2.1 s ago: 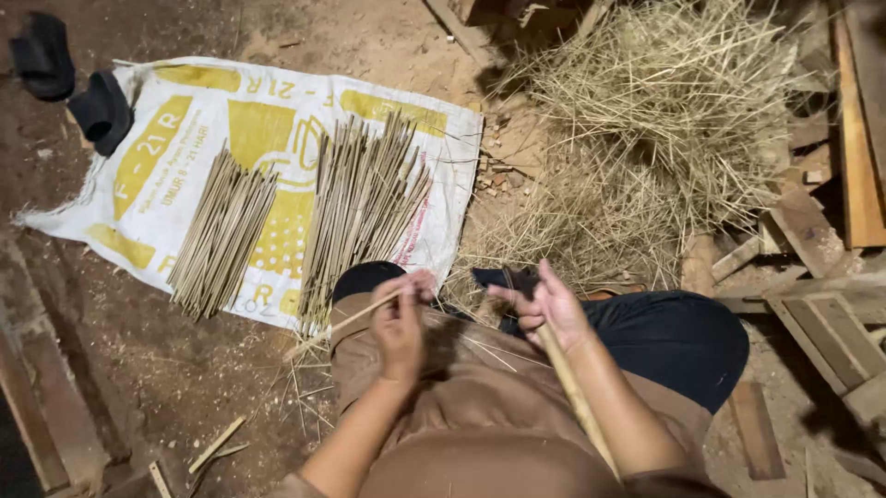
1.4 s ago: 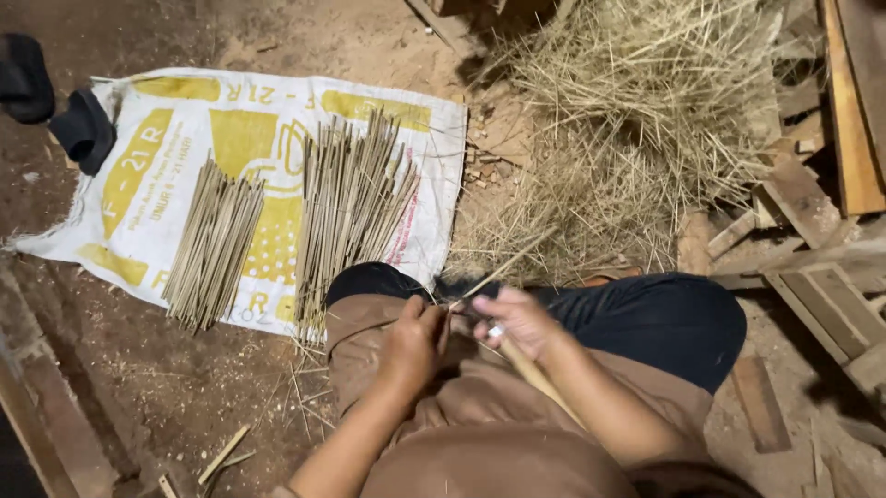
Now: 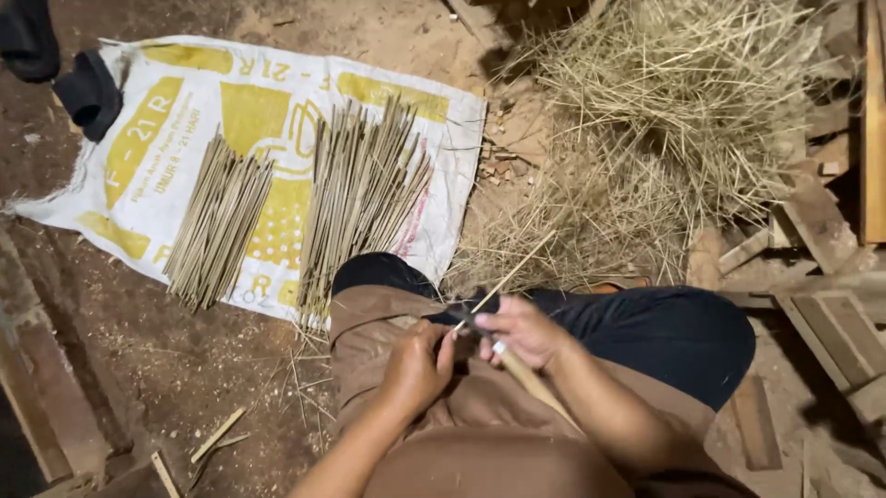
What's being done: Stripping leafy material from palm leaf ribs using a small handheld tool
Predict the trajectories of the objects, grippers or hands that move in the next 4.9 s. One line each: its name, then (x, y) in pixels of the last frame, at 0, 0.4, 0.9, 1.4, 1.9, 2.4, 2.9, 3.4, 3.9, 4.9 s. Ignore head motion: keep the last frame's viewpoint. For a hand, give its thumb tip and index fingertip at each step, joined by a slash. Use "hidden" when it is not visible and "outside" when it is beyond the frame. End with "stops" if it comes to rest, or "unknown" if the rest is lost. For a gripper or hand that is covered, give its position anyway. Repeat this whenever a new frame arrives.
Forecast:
knife with long wooden handle: (515, 365) (520, 369) (538, 358) (582, 338) (588, 336) (542, 359) (515, 374) (542, 368) (528, 358) (492, 316)
thin palm leaf rib: (501, 284) (502, 292) (495, 290) (490, 298) (491, 297) (487, 294) (488, 300) (479, 306) (451, 320) (366, 340)
left hand: (451, 336)/(454, 336) (450, 345)/(458, 334) (447, 344)/(460, 328) (436, 349)/(446, 341) (435, 351)/(447, 346) (441, 345)/(454, 350) (445, 343)/(461, 352) (435, 347)/(450, 359) (450, 330)/(454, 327) (386, 321)/(385, 323)
right hand: (476, 323)/(474, 317) (479, 326)/(472, 324) (497, 301)/(504, 296) (547, 252)/(551, 252) (556, 244)/(544, 226) (496, 292)/(512, 285) (474, 333)/(470, 324) (489, 306)/(513, 299) (477, 299)/(475, 293) (442, 271)/(441, 266)

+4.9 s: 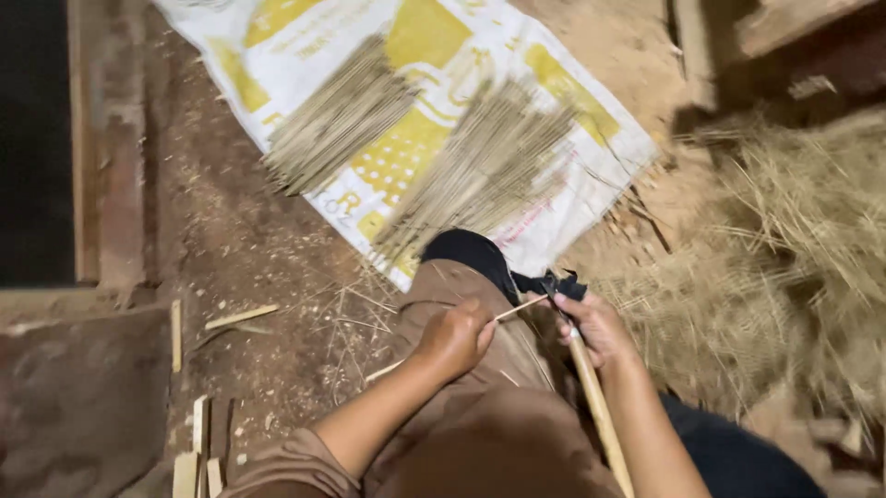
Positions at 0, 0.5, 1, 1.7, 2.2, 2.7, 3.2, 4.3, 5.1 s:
knife with long wooden handle: (584, 371) (501, 227) (468, 184) (557, 273) (622, 340) (632, 406) (682, 453) (596, 438) (720, 474)
thin palm leaf rib: (464, 332) (392, 211) (343, 142) hidden hidden hidden hidden hidden hidden
thin palm leaf rib: hidden hidden hidden hidden (431, 169) (476, 194) (629, 343) (676, 354) (694, 357)
left hand: (495, 326)/(487, 325) (387, 218)/(387, 216) (341, 156)/(335, 153) (439, 193)/(441, 196) (435, 206)/(429, 203) (482, 227)/(484, 225) (563, 346)/(562, 341) (581, 373)/(579, 370) (586, 378)/(590, 377)
right hand: (555, 300)/(554, 294) (458, 167)/(460, 163) (427, 136)/(426, 134) (554, 277)/(533, 276) (623, 335)/(605, 319) (629, 367)/(617, 348) (718, 376)/(691, 363) (582, 371)/(586, 363) (720, 356)/(731, 377)

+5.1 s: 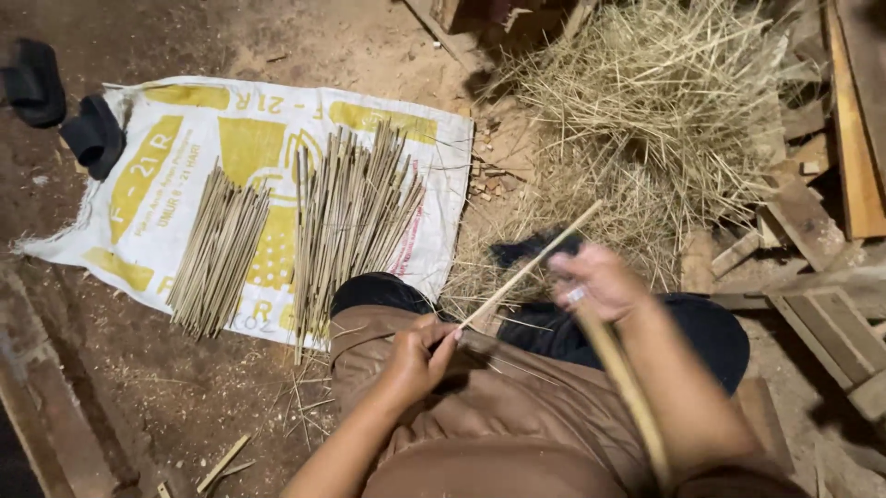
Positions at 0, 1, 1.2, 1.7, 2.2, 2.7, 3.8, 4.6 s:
knife with long wooden handle: (604, 346) (523, 374) (612, 331) (569, 358) (542, 369) (517, 359) (570, 353) (578, 353)
thin palm leaf rib: (526, 268) (519, 256) (513, 284) (513, 274) (513, 271) (515, 266) (337, 275) (491, 282)
left hand: (457, 337)/(463, 334) (462, 331)/(476, 334) (451, 346)/(462, 351) (454, 333)/(465, 325) (455, 328)/(461, 331) (456, 319)/(456, 317) (376, 322)/(384, 321) (424, 329)/(423, 323)
right hand: (551, 254)/(567, 265) (476, 328)/(472, 327) (568, 241)/(573, 240) (519, 284)/(533, 285) (489, 301)/(508, 292) (470, 306)/(474, 305) (536, 282)/(525, 273) (536, 255)/(536, 257)

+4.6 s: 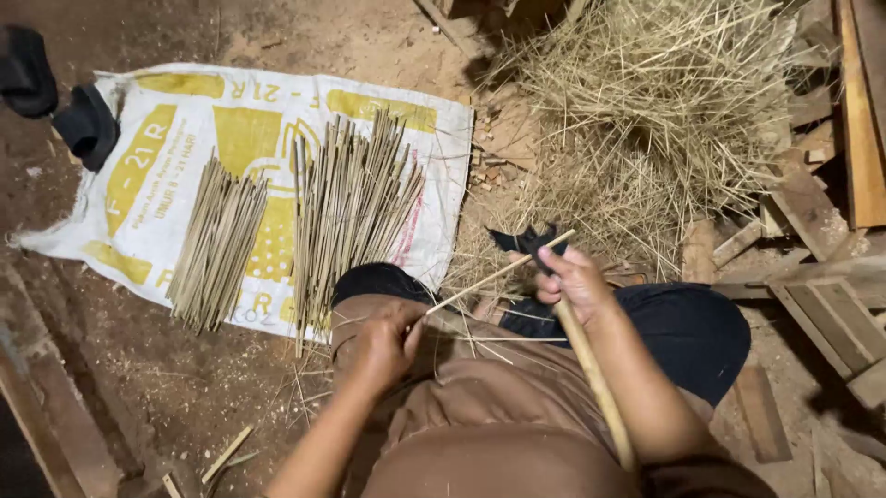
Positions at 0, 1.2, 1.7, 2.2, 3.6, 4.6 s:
knife with long wooden handle: (581, 346) (624, 320) (624, 322) (619, 329) (590, 343) (528, 366)
thin palm leaf rib: (494, 275) (502, 282) (499, 288) (503, 287) (491, 295) (416, 350)
left hand: (427, 323)/(426, 316) (437, 346)/(443, 350) (426, 357)/(438, 364) (436, 354)/(449, 344) (422, 356)/(440, 343) (454, 328)/(448, 329)
right hand: (540, 248)/(540, 249) (586, 205)/(576, 209) (592, 213)/(585, 210) (582, 220)/(601, 219) (544, 254)/(543, 247) (476, 305)/(494, 304)

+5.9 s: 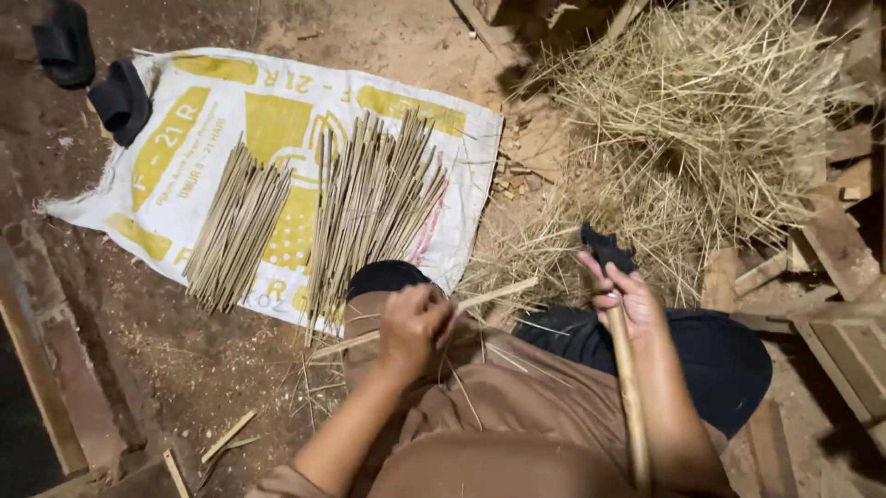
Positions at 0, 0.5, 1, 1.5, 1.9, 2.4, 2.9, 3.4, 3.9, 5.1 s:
knife with long wooden handle: (624, 362) (601, 362) (573, 378) (595, 371) (627, 358) (532, 373) (578, 363) (557, 331) (444, 344) (403, 241)
thin palm leaf rib: (426, 318) (534, 286) (557, 267) (543, 272) (529, 291) (519, 271) (474, 306) (412, 297) (335, 338) (305, 247)
left hand: (447, 308)/(440, 312) (488, 332)/(489, 315) (473, 345)/(479, 347) (466, 335)/(466, 331) (439, 349)/(442, 362) (466, 322)/(465, 319) (400, 365)/(403, 360) (342, 363)/(345, 356) (349, 324)/(350, 320) (266, 315)/(269, 313)
right hand: (605, 266)/(624, 278) (571, 267)/(570, 265) (527, 299)/(526, 295) (551, 273)/(567, 274) (591, 261)/(609, 258) (482, 313)/(485, 309) (530, 277)/(531, 273) (510, 236)/(518, 239) (377, 303)/(379, 299) (336, 192)/(337, 190)

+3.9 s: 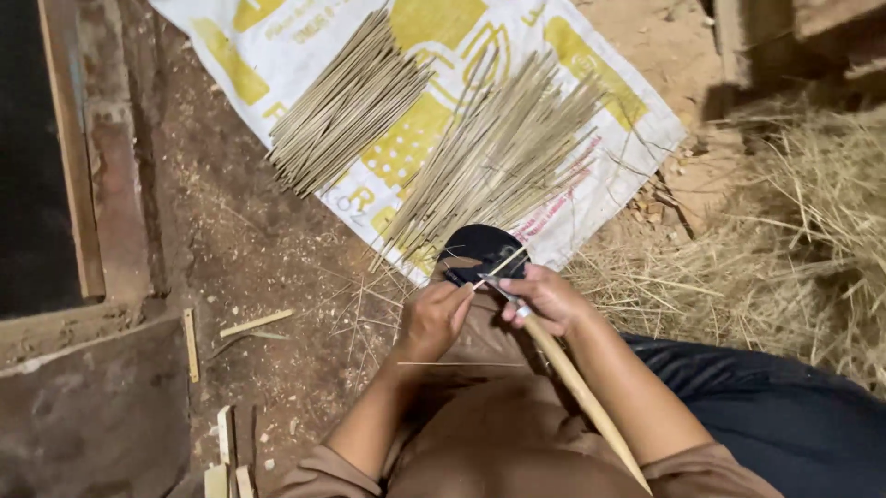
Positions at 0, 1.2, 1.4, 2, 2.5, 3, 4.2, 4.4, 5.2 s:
knife with long wooden handle: (561, 364) (538, 223) (489, 200) (527, 202) (633, 275) (665, 355) (680, 404) (701, 427) (682, 456)
thin palm leaf rib: (450, 304) (428, 175) (396, 155) (350, 141) hidden hidden hidden hidden hidden
thin palm leaf rib: hidden hidden hidden hidden hidden hidden (492, 139) (507, 143) (720, 347)
left hand: (471, 298)/(473, 293) (356, 229)/(359, 227) (326, 211)/(332, 212) (295, 180)/(299, 184) (416, 152)/(409, 146) (438, 176)/(437, 180) (484, 169)/(465, 125) (512, 190)/(506, 169) (629, 368)/(626, 358)
right hand: (500, 284)/(502, 279) (489, 132)/(490, 129) (442, 118)/(442, 119) (485, 142)/(478, 140) (617, 230)/(612, 236) (656, 311)/(664, 317) (669, 337)/(678, 347) (699, 356)/(710, 365) (687, 350)/(690, 355)

